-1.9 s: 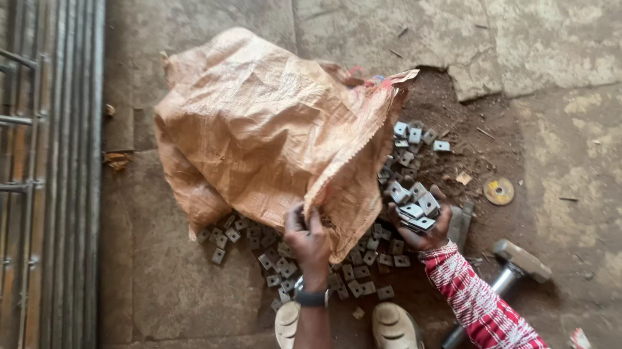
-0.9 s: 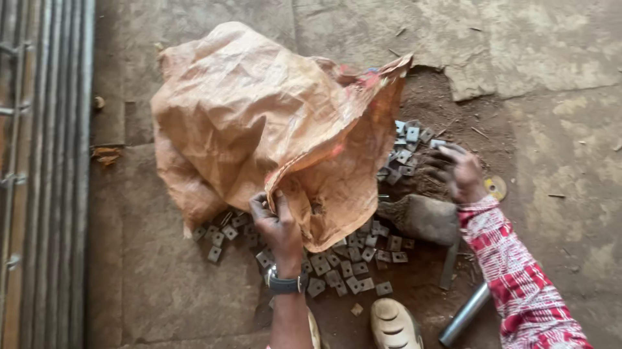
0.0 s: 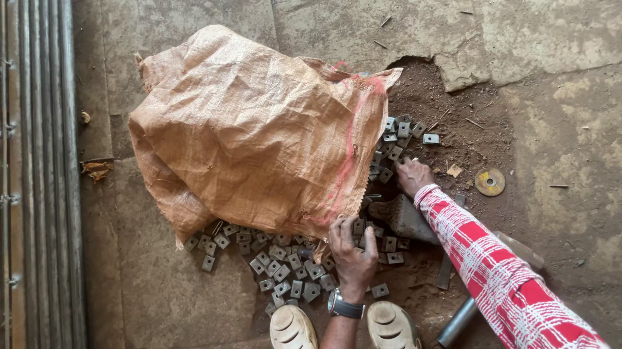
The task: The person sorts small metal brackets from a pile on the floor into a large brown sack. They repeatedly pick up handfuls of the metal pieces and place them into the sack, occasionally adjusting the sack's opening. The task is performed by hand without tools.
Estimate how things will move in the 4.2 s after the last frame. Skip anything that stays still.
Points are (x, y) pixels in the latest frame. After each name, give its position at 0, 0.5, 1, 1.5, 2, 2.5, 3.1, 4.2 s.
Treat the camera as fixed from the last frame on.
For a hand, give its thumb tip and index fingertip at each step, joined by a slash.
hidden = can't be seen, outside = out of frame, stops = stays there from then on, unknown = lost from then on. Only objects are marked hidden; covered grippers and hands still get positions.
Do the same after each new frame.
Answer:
handful of small metal brackets: hidden (351, 236) (352, 235) (353, 232) (381, 226) (374, 237) (383, 243) (373, 249)
left hand: (367, 231)/(354, 217) (361, 231)/(350, 220) (362, 228)/(354, 219) (363, 226)/(359, 221) (364, 213)/(374, 210) (363, 224)/(372, 224) (371, 226)/(384, 226) (360, 234)/(372, 233)
right hand: (406, 170)/(404, 167) (406, 174)/(397, 163) (414, 182)/(418, 165) (404, 177)/(411, 166) (400, 198)/(401, 193) (401, 181)/(410, 170) (394, 158)/(399, 157) (385, 196)/(389, 185)

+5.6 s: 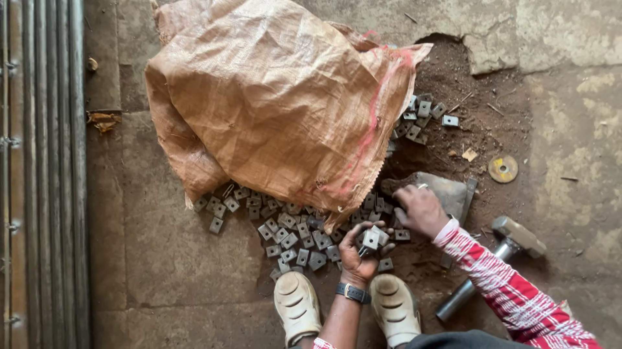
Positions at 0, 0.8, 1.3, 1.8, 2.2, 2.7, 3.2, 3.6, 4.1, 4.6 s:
handful of small metal brackets: (371, 240) (376, 253) (366, 252) (370, 253) (361, 254) (356, 249) (370, 260) (363, 258) (367, 260) (355, 254)
left hand: (355, 224)/(372, 221) (352, 234)/(370, 233) (348, 237)/(363, 238) (349, 238)/(365, 234) (340, 241)/(356, 237) (336, 235)/(352, 232) (350, 243)/(370, 242) (344, 240)/(364, 236) (349, 245)/(364, 244) (336, 242)/(351, 238)
right hand: (398, 214)/(397, 199) (405, 242)/(402, 234) (407, 241)/(411, 227) (401, 235)/(405, 230) (409, 231)/(408, 221) (411, 234)/(413, 226) (399, 232)/(400, 213) (397, 236)/(404, 230) (389, 237)/(391, 225) (399, 240)/(399, 225)

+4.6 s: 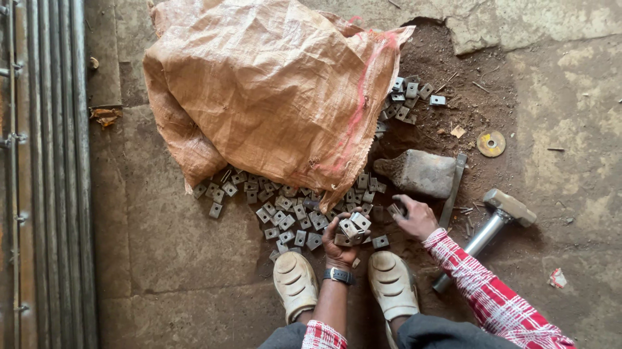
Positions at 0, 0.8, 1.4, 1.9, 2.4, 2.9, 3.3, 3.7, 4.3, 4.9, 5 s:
large brown woven sack: (269, 93) (269, 93) (276, 87) (250, 79) (256, 87) (267, 100) stops
handful of small metal brackets: (353, 229) (420, 209) (423, 180) (331, 97) hidden hidden hidden hidden hidden hidden hidden
handful of small metal brackets: hidden hidden hidden hidden hidden hidden (347, 216) (343, 223) (330, 219) (351, 226) (351, 226)
left hand: (334, 218)/(347, 214) (431, 211)/(417, 188) (306, 175)/(300, 165) (224, 149)/(225, 152) (260, 146)/(253, 150) (340, 195)/(327, 182) (351, 211)/(351, 206) (338, 208)/(346, 211) (333, 218)/(334, 211) (341, 212)/(354, 211) (340, 212)/(353, 213)
right hand: (396, 215)/(395, 201) (438, 210)/(418, 187) (449, 169)/(420, 151) (353, 66)/(330, 61) (378, 99)/(359, 105) (385, 217)/(389, 199) (390, 210)/(396, 204) (386, 227)/(385, 219) (392, 231)/(391, 218) (376, 196)/(377, 181) (371, 192)/(378, 170)

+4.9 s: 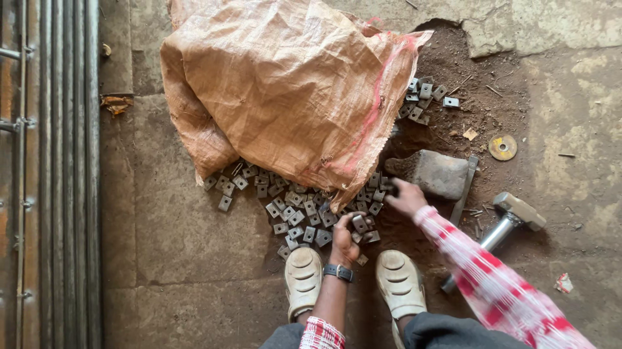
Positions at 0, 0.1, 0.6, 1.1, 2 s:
left hand: (350, 212)/(364, 211) (349, 211)/(362, 213) (347, 211)/(355, 213) (345, 213)/(350, 214) (351, 214)/(363, 215)
right hand: (386, 197)/(388, 181) (381, 193)/(389, 170) (385, 194)/(389, 167) (381, 198)/(386, 167) (383, 199)/(374, 175)

